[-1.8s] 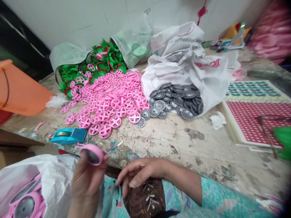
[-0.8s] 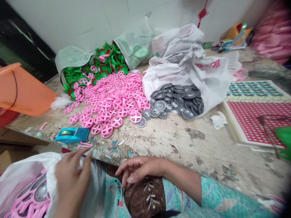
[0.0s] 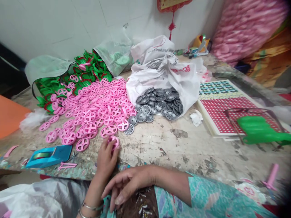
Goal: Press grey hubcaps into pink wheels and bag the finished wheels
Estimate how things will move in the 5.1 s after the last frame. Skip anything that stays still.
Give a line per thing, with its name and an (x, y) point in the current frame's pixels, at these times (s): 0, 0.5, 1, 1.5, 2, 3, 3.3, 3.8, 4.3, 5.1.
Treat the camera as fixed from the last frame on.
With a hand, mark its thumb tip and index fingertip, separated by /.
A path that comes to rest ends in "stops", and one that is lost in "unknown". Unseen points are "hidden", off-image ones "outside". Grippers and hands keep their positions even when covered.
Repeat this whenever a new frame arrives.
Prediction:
pink wheel: (114, 142) (122, 144) (119, 146) (120, 147) (122, 147) (128, 150) (136, 163) (141, 153) (143, 161) (113, 167)
grey hubcap: hidden hidden hidden hidden hidden (153, 146) (153, 148) (149, 146) (143, 162) (114, 170)
left hand: (117, 147)/(117, 141) (125, 151)/(124, 143) (123, 152)/(123, 144) (125, 152)/(125, 144) (126, 153)/(125, 144) (129, 153)/(124, 142) (137, 160)/(135, 159) (138, 156)/(137, 151) (139, 160)/(139, 155) (116, 169)/(118, 159)
right hand: (121, 205)/(100, 203) (115, 204)/(103, 189) (132, 115)/(136, 105) (141, 135)/(142, 121) (145, 140)/(142, 130) (155, 150)/(154, 139) (155, 151)/(154, 142) (153, 147)/(155, 142) (143, 161)/(143, 150) (149, 163)/(147, 158)

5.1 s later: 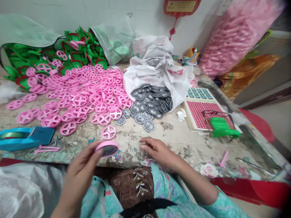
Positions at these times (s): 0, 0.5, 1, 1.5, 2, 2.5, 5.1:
pink wheel: (109, 132) (109, 132) (109, 132) (115, 134) (131, 143) (131, 144) hidden
grey hubcap: (149, 126) (149, 126) (149, 126) (149, 126) (144, 133) (143, 134) hidden
right hand: (141, 147)/(138, 143) (138, 152)/(139, 148) (138, 151)/(139, 147) (147, 135)/(145, 132) (149, 138)/(142, 133) (142, 137)/(144, 128) (128, 158)/(126, 153)

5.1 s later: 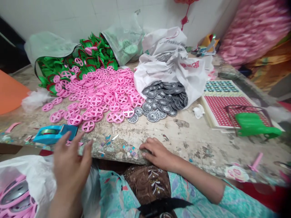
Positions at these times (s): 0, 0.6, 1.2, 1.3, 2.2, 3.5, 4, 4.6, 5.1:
pink wheel: (118, 117) (118, 117) (132, 129) (133, 129) (145, 139) (146, 139) (146, 139) hidden hidden
grey hubcap: hidden hidden hidden hidden (154, 120) (145, 139) (145, 140) hidden hidden
left hand: (89, 143)/(83, 132) (112, 115)/(107, 108) (128, 129)/(127, 126) (132, 135)/(131, 133) (146, 141)/(143, 137) (146, 140)/(144, 135) (144, 137)/(144, 135) unknown
right hand: (143, 154)/(140, 150) (143, 154)/(140, 150) (143, 154)/(140, 149) (144, 153)/(140, 149) (152, 125)/(154, 114) (147, 136)/(147, 129) (147, 137)/(145, 135) (146, 149)/(143, 145) (145, 150)/(142, 145)

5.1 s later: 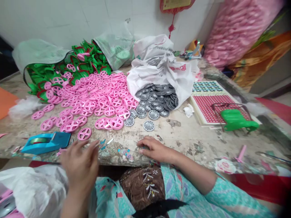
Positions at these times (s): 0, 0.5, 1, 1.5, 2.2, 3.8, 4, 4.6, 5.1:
pink wheel: hidden hidden hidden hidden hidden hidden hidden (112, 126) (136, 141)
grey hubcap: (149, 126) (149, 126) (148, 126) (147, 126) (139, 142) hidden hidden hidden hidden
left hand: (100, 145)/(102, 139) (117, 129)/(116, 129) (134, 148)/(130, 135) (138, 143)/(134, 136) (138, 142)/(136, 138) unknown
right hand: (140, 151)/(137, 147) (140, 152)/(137, 147) (148, 130)/(148, 124) (150, 126)/(147, 122) (140, 142)/(138, 134) (174, 116)/(178, 108) (163, 122)/(161, 117) (167, 125)/(164, 112) (165, 120)/(163, 116)

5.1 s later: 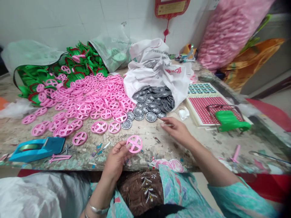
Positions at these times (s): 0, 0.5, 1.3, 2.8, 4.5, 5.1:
pink wheel: (134, 144) (133, 144) (136, 148) (133, 150) hidden hidden
grey hubcap: (151, 117) (150, 117) (136, 147) (133, 150) hidden hidden
left hand: (131, 145)/(128, 143) (131, 147)/(130, 145) (137, 155)/(132, 141) (133, 152)/(133, 146) unknown
right hand: (162, 123)/(161, 118) (152, 119)/(149, 114) (137, 143)/(134, 140) (135, 148)/(133, 144) (134, 157)/(130, 151) (134, 157)/(130, 150)

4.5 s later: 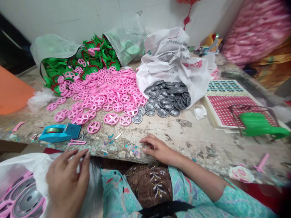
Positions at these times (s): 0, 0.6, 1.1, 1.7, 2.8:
pink wheel: (94, 127) (93, 128) (128, 132) (132, 134) (143, 141)
grey hubcap: (137, 118) (137, 118) (137, 118) (137, 118) (142, 141)
right hand: (143, 150)/(140, 143) (144, 150)/(140, 143) (142, 145)/(139, 141) (138, 121)/(135, 117) (143, 140)/(141, 132)

